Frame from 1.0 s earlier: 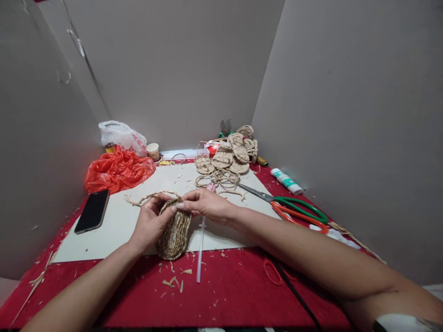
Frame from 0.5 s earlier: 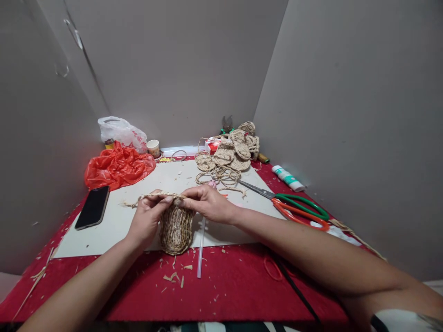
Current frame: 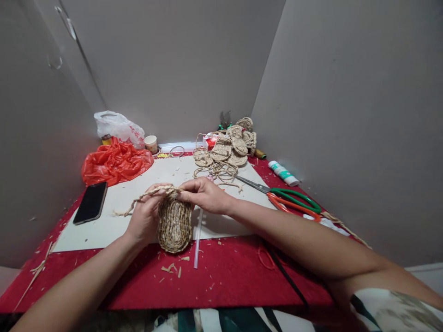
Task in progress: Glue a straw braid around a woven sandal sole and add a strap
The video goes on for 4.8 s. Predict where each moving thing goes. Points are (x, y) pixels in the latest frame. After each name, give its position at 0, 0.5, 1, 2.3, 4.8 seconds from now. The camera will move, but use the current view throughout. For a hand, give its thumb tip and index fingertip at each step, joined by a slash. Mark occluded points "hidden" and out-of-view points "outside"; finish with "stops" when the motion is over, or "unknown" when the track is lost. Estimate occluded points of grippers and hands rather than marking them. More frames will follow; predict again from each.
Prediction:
oval woven straw sandal sole: (175, 223) (183, 199) (180, 195) (178, 186) hidden
straw braid with frayed end: (143, 196) (162, 172) (168, 178) (168, 183) hidden
right hand: (174, 200)/(176, 204) (185, 176)/(189, 183) (184, 175)/(189, 183) (185, 172)/(185, 179) (180, 216)/(178, 208)

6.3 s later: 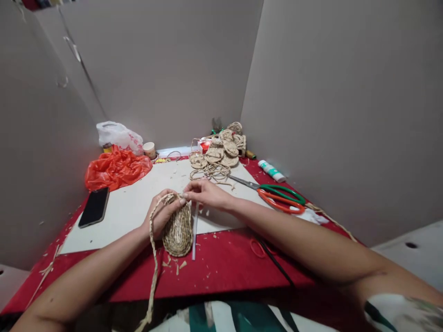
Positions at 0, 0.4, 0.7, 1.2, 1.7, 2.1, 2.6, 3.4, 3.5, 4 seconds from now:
straw braid with frayed end: (153, 249) (154, 257) (152, 251) (146, 257) (154, 263) (166, 248) (172, 246) (152, 240) stops
left hand: (184, 206)/(180, 204) (185, 205)/(177, 205) (182, 210)/(182, 208) (184, 205)/(183, 204) (190, 209)/(187, 208) (188, 205)/(186, 204) (181, 202)/(178, 188) (181, 201)/(179, 197) (182, 201)/(179, 198) (181, 202)/(178, 200)
right hand: (183, 200)/(185, 202) (182, 214)/(184, 209) (183, 212)/(187, 209) (187, 196)/(186, 191) (180, 201)/(175, 199) (186, 194)/(187, 193) (183, 196)/(186, 197) (180, 204)/(184, 201) (179, 206)/(185, 202) (180, 204)/(182, 208)

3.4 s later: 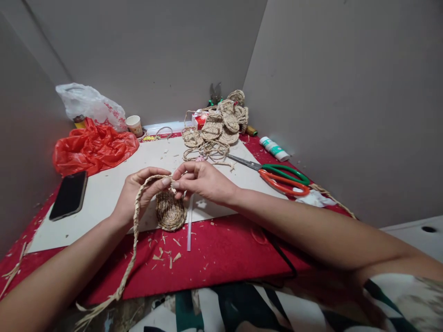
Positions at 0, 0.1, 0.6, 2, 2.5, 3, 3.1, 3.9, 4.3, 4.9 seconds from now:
straw braid with frayed end: (136, 235) (135, 235) (135, 234) (126, 242) (137, 252) (146, 248) (149, 247) (134, 236) (120, 215) (120, 230)
left hand: (171, 183)/(169, 177) (172, 183)/(169, 178) (171, 184)/(167, 181) (175, 196)/(171, 186) (178, 198)/(173, 186) (178, 192)/(168, 188) (177, 189)/(166, 188) (169, 184)/(164, 179) (166, 180)/(167, 171) (174, 182)/(170, 184)
right hand: (169, 187)/(175, 183) (169, 189)/(176, 184) (170, 187)/(173, 192) (176, 196)/(180, 198) (176, 195)/(180, 198) (177, 194)/(177, 196) (176, 196)/(174, 195) (176, 188)/(176, 194) (173, 181)/(177, 183) (176, 187)/(176, 195)

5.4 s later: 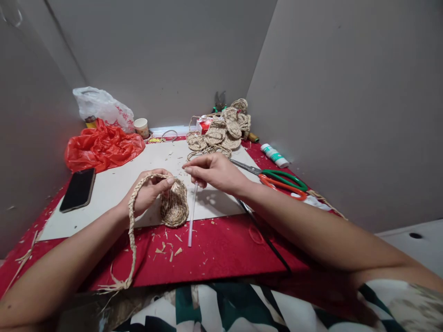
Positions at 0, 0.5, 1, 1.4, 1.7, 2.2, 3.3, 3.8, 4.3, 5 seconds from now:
straw braid with frayed end: (132, 223) (138, 227) (157, 231) (174, 226) (178, 230) (170, 234) (178, 233) (175, 235) (180, 235) (164, 240)
right hand: (183, 175)/(182, 179) (178, 191)/(177, 194) (182, 180)/(184, 183) (180, 178)/(185, 177) (178, 184)/(182, 183) (179, 181)/(181, 184) (176, 180)/(185, 181) (176, 181)/(187, 181) (176, 183)/(184, 182) (173, 189)/(181, 187)

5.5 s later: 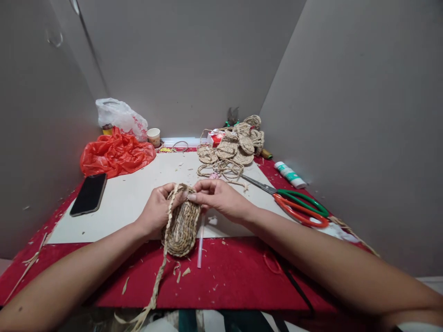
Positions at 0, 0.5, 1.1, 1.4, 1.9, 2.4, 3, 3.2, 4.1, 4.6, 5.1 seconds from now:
oval woven straw sandal sole: (182, 223) (179, 224) (182, 226) (180, 224) (177, 208) (174, 195) (162, 195) (161, 195) (170, 202) (178, 221) (178, 215)
straw braid with frayed end: (165, 250) (179, 256) (177, 250) (169, 251) (172, 248) (187, 250) (200, 222) (192, 235) (167, 242) (175, 248) (170, 243)
left hand: (195, 195)/(188, 198) (192, 200)/(190, 201) (198, 204)/(192, 204) (196, 198)/(196, 199) (185, 191)/(183, 191) (179, 192)/(173, 202) (163, 174)/(160, 177) (159, 173)/(157, 177) (172, 179)/(171, 183) (187, 194)/(188, 197) (185, 190)/(179, 186)
right hand: (188, 199)/(193, 198) (191, 196)/(183, 191) (193, 193)/(188, 193) (191, 194)/(186, 184) (195, 187)/(193, 182) (189, 190)/(181, 199) (182, 208)/(177, 215) (178, 214)/(173, 228) (189, 188)/(186, 187) (184, 200)/(178, 187) (184, 196)/(184, 183)

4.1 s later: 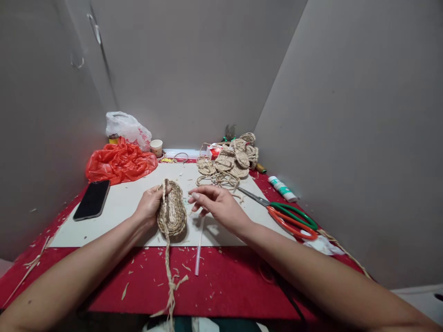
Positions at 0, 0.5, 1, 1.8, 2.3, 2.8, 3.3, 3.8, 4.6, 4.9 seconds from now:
oval woven straw sandal sole: (172, 209) (179, 227) (179, 221) (181, 224) (183, 230) (179, 232) (186, 225) (187, 215) (187, 234) (188, 222)
straw braid with frayed end: (167, 247) (176, 253) (171, 249) (171, 245) (176, 248) (174, 248) (176, 246) (178, 241) (210, 253) (200, 235)
left hand: (175, 188)/(173, 191) (188, 202)/(188, 205) (186, 198)/(181, 195) (182, 195)/(180, 190) (185, 200)/(185, 195) (190, 208)/(186, 192) (195, 209)/(187, 189) (194, 207)/(192, 198) (199, 212)/(206, 206) (180, 186)/(182, 188)
right hand: (190, 196)/(187, 195) (185, 208)/(180, 196) (185, 204)/(185, 192) (182, 211)/(182, 200) (182, 215)/(180, 196) (187, 207)/(180, 193) (192, 198)/(187, 200) (191, 199)/(190, 198) (187, 215)/(182, 209) (190, 203)/(191, 202)

